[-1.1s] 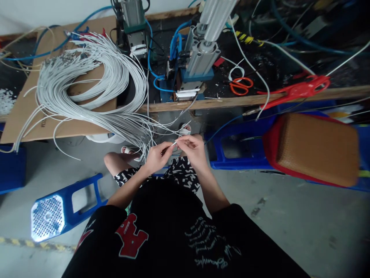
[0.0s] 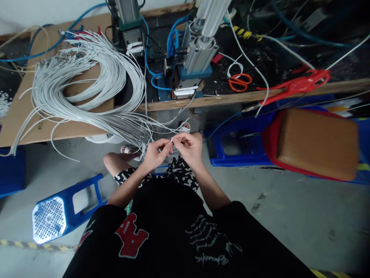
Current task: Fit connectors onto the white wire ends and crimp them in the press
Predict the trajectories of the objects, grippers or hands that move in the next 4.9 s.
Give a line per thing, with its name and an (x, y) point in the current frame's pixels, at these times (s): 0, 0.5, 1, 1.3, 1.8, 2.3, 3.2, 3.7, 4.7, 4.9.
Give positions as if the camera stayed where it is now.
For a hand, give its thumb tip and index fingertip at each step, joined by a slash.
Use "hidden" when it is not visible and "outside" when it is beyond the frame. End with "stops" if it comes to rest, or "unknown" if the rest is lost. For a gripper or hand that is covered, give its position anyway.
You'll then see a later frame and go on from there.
single white wire: (171, 141) (171, 141) (170, 141) (168, 139) (166, 141) (165, 143) (164, 145) (165, 142) stops
left hand: (172, 143)/(173, 147) (173, 142)/(174, 147) (171, 141)/(173, 148) (170, 141)/(171, 148) (166, 142)/(169, 138) (165, 140)/(165, 142) stops
right hand: (172, 139)/(173, 142) (173, 138)/(172, 140) (172, 137)/(171, 139) (169, 139)/(166, 141) (166, 143)/(163, 146) (165, 144)/(161, 145) (165, 145)/(162, 147) (166, 143)/(163, 147) (166, 143)/(165, 150) (166, 143)/(165, 149)

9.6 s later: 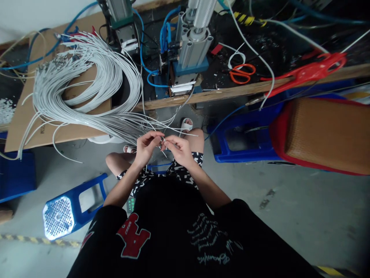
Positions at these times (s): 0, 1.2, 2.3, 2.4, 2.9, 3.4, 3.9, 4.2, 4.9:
single white wire: (162, 141) (175, 135) (178, 106) (179, 104) (180, 103) stops
left hand: (161, 137)/(164, 136) (173, 144)/(175, 141) (178, 112)/(179, 115) (180, 109)/(180, 113) (183, 103)/(183, 108) (184, 101)/(183, 108) stops
right hand: (164, 142)/(162, 146) (176, 127)/(171, 130) (197, 141)/(198, 134) (192, 143)/(194, 135) stops

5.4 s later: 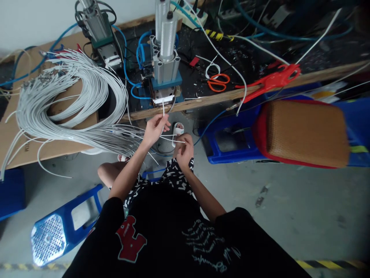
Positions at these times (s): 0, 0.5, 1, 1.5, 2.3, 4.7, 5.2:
single white wire: (164, 113) (172, 130) (170, 144) (170, 150) (167, 153) hidden hidden
left hand: (169, 115)/(169, 118) (170, 134)/(172, 135) (166, 152)/(169, 152) (166, 159)/(169, 160) (165, 160)/(165, 163) (125, 183)/(125, 177) (123, 183)/(126, 179)
right hand: (181, 149)/(182, 142) (184, 145)/(185, 140) (174, 136)/(168, 132) (170, 137)/(166, 139) (165, 137)/(162, 142) unknown

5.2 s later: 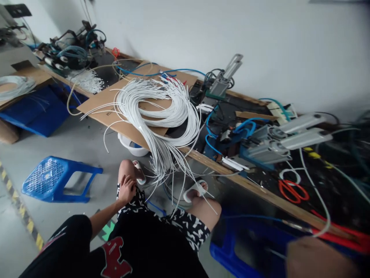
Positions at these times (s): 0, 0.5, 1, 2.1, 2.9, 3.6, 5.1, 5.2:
small bunch of white wires: hidden hidden (199, 123) (197, 106) (224, 205) (229, 206) (225, 201) (223, 196)
left hand: (134, 185)/(138, 184) (167, 175)/(170, 178) (192, 140)/(192, 135) (206, 104)/(204, 103) (219, 204)/(216, 201) (219, 206)/(220, 204) (222, 210)/(231, 194) (217, 204)/(224, 193)

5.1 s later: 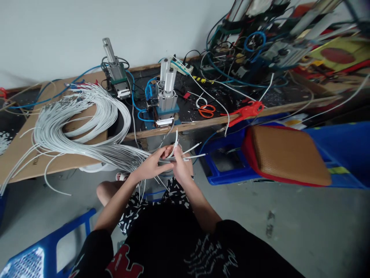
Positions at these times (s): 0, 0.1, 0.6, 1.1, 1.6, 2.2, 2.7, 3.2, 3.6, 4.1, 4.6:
small bunch of white wires: (171, 157) (168, 155) (163, 148) (158, 162) (164, 167) (164, 166) (165, 166) (155, 160) stops
left hand: (173, 165)/(172, 148) (170, 163)/(171, 151) (165, 151)/(165, 155) (164, 159)/(167, 159) (166, 164)/(166, 167) (171, 161)/(170, 164) (169, 163)/(170, 165) (167, 157)/(166, 165) stops
right hand: (173, 147)/(168, 153) (171, 147)/(170, 145) (176, 150)/(170, 148) (165, 156)/(167, 157) (176, 147)/(175, 147) (170, 155)/(171, 154) (170, 155)/(173, 155) (169, 152)/(169, 154) (169, 148)/(166, 151) stops

